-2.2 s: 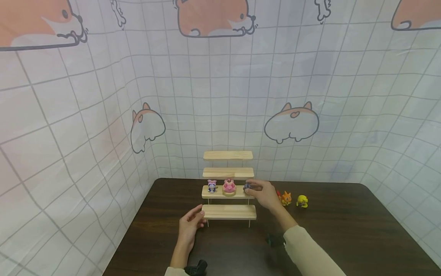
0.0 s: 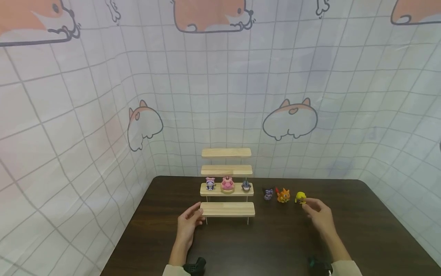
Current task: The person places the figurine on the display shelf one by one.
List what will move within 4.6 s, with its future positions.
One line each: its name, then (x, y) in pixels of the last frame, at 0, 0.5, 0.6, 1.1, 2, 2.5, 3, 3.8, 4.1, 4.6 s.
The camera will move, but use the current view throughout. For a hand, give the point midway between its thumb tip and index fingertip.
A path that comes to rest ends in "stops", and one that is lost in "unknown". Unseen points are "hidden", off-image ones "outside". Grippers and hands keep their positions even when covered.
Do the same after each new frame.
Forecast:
yellow figurine: (300, 198) (300, 198) (300, 198) (301, 198) (301, 198) (302, 197) (301, 198) (295, 195) (289, 196) (275, 199)
right hand: (300, 199) (303, 198) (302, 197) (298, 194) (297, 193) (297, 192) (297, 194) (290, 190) (284, 190) (271, 193)

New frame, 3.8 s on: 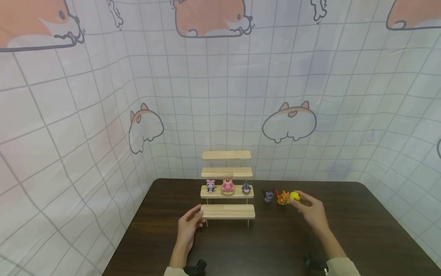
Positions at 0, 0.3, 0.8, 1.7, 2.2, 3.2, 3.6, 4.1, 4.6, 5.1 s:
yellow figurine: (295, 197) (289, 198) (275, 200) (254, 202) (241, 201) (221, 205) (217, 205) (214, 204) stops
right hand: (290, 192) (284, 192) (271, 195) (251, 197) (238, 197) (219, 201) (215, 202) (211, 200) stops

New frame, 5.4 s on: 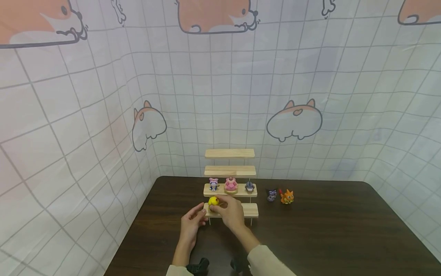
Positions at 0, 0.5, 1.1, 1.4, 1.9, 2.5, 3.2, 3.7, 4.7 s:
right hand: (212, 198) (212, 200) (212, 199) (214, 200) (234, 207) (272, 200) (289, 196) (285, 195) (285, 195)

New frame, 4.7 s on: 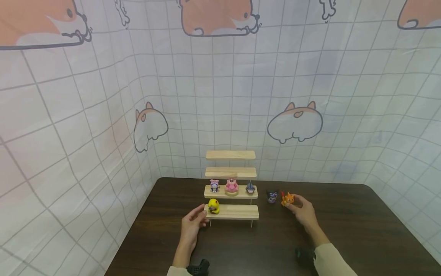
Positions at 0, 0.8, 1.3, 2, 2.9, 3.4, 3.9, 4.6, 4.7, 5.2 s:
orange spiky figurine: (287, 199) (287, 198) (287, 199) (277, 203) (256, 208) (249, 208) (242, 207) (236, 205) stops
right hand: (285, 197) (285, 196) (284, 196) (274, 202) (253, 207) (246, 207) (240, 206) (233, 203) stops

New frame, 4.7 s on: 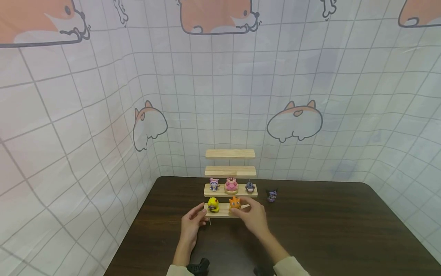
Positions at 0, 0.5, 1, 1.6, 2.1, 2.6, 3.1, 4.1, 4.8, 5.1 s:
right hand: (232, 202) (230, 202) (230, 202) (249, 210) (270, 204) (275, 200) (273, 196) (268, 191) stops

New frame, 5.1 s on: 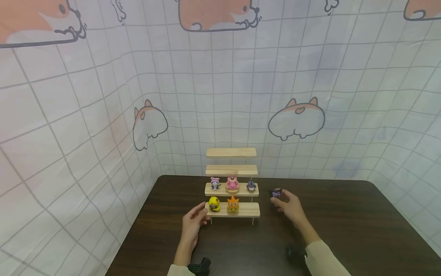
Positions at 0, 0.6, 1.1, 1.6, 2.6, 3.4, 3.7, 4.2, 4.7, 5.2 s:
purple and black figurine: (276, 194) (279, 196) (278, 198) (276, 200) (265, 205) (258, 204) (256, 204) stops
right hand: (270, 192) (273, 193) (272, 196) (270, 199) (258, 203) (253, 202) stops

